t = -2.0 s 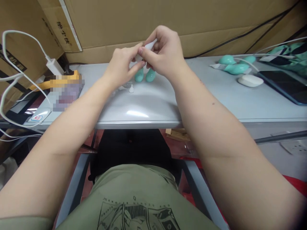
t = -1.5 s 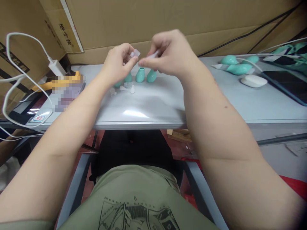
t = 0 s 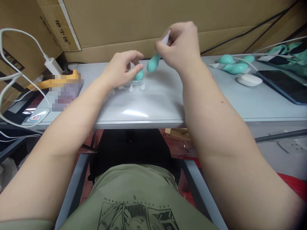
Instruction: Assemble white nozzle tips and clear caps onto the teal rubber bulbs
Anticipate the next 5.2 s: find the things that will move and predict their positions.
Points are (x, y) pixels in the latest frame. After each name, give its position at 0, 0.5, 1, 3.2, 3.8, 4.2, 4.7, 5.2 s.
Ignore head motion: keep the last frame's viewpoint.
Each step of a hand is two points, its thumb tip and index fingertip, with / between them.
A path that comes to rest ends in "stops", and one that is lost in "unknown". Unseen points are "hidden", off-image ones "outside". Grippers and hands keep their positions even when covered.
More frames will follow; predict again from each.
teal rubber bulb: (153, 63) (139, 47) (138, 42) (153, 75) stops
clear plastic cap: (133, 65) (137, 83) stops
white nozzle tip: (166, 38) (160, 28) (199, 6) hidden hidden (152, 61) (139, 62) (140, 62)
clear plastic cap: (160, 50) (147, 37) (192, 11) (154, 81) stops
left hand: (143, 68)/(145, 62) (151, 50)/(161, 31) (142, 45)/(154, 31) (156, 81)/(152, 81) (150, 85)/(147, 82) (147, 78)/(153, 76) (142, 70)/(141, 71) (150, 57)/(135, 69)
right hand: (156, 47)/(166, 46) (133, 34)/(153, 41) outside/(183, 23) (158, 85)/(160, 85) (162, 83)/(163, 84) (144, 72)/(152, 61) (131, 76)/(130, 62) (135, 64)/(142, 60)

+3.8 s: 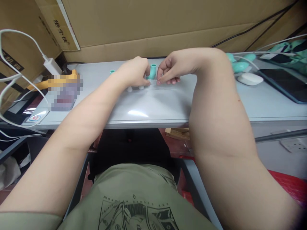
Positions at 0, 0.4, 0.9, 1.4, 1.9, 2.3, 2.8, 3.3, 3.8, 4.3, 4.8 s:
white nozzle tip: hidden (150, 61) (137, 63) (138, 62) (140, 59) (144, 65) (145, 65) (143, 64) (143, 67) (139, 77) (136, 87)
left hand: (149, 85)/(146, 82) (145, 78)/(151, 76) (141, 70)/(139, 71) (148, 57)/(134, 69) (153, 64)/(137, 68) (151, 68)/(139, 72) (151, 70)/(140, 72) (143, 65)/(138, 72) (142, 69)/(136, 74) (139, 78)/(134, 80) (133, 82)/(136, 82)
right hand: (161, 83)/(162, 83) (142, 72)/(151, 61) (129, 77)/(129, 62) (133, 64)/(140, 60) (139, 59)/(144, 59) (142, 62)/(148, 62) (137, 64)/(149, 62) (136, 65)/(150, 60) (138, 69)/(146, 64) (144, 81)/(144, 76) (153, 82)/(147, 81)

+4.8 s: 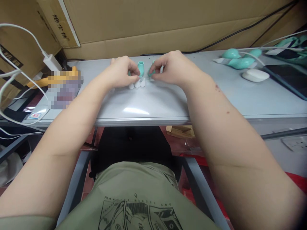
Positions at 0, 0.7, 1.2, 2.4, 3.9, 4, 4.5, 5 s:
clear plastic cap: (152, 79) (150, 62) (146, 64) (141, 56) (142, 58) (141, 57) (140, 57) (145, 62)
left hand: (135, 79)/(138, 79) (146, 62)/(148, 62) (147, 61)/(149, 57) (147, 58)/(145, 50) (146, 57)/(146, 56) (145, 57)/(145, 55) (145, 55)/(144, 52) (143, 69)/(146, 53)
right hand: (155, 78)/(149, 78) (146, 69)/(147, 65) (136, 73)/(146, 59) (140, 60)/(147, 60) (136, 60)/(148, 66) (134, 61)/(148, 65) (136, 65)/(151, 63) (147, 73)/(149, 69)

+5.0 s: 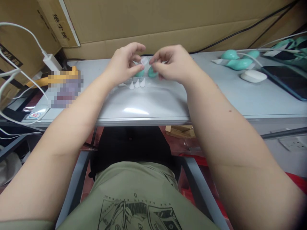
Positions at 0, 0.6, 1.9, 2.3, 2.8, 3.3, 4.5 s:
clear plastic cap: (138, 79) (138, 79) (140, 57) (141, 57) (141, 55) (142, 56) (141, 54)
clear plastic cap: (145, 62) (146, 70) (148, 80) stops
left hand: (142, 69)/(146, 53) (140, 72)/(147, 60) (164, 79)/(156, 74) (148, 68)/(142, 62) (145, 66)/(141, 60) (149, 69)/(142, 66) (146, 54)/(149, 59)
right hand: (146, 73)/(149, 70) (136, 66)/(152, 65) (139, 70)/(149, 61) (136, 67)/(146, 59) (139, 67)/(147, 65) (140, 65)/(149, 65) (140, 58)/(143, 60)

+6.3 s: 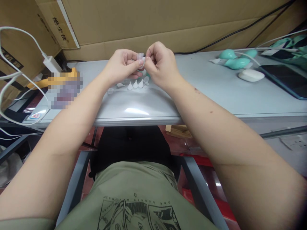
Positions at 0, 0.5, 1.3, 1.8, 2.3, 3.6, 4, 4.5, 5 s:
left hand: (147, 59)/(143, 65) (145, 55)/(144, 61) (152, 68)/(145, 68) (155, 64)/(154, 57) (151, 63)/(151, 58) (150, 63)/(154, 51) (152, 61)/(151, 58) (150, 69)/(143, 67) (151, 68)/(143, 66)
right hand: (137, 62)/(150, 62) (136, 58)/(145, 59) (139, 60)/(149, 61) (143, 56)/(152, 59) (145, 58)/(146, 59) (137, 52)/(142, 58) (140, 55)/(143, 58) (134, 60)/(147, 63) (141, 65)/(149, 61)

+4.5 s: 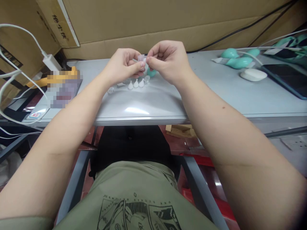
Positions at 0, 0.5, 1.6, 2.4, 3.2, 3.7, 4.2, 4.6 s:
left hand: (151, 68)/(144, 66) (152, 66)/(144, 65) (148, 62)/(144, 66) (150, 59)/(144, 64) (155, 62)/(146, 62) (151, 63)/(146, 61) (149, 57)/(144, 63) (149, 60)/(143, 64)
right hand: (135, 59)/(148, 62) (142, 64)/(150, 60) (137, 62)/(151, 60) (135, 56)/(151, 58) (138, 55)/(154, 57) (137, 55)/(152, 59) (138, 56)/(151, 60) (140, 59)/(151, 60)

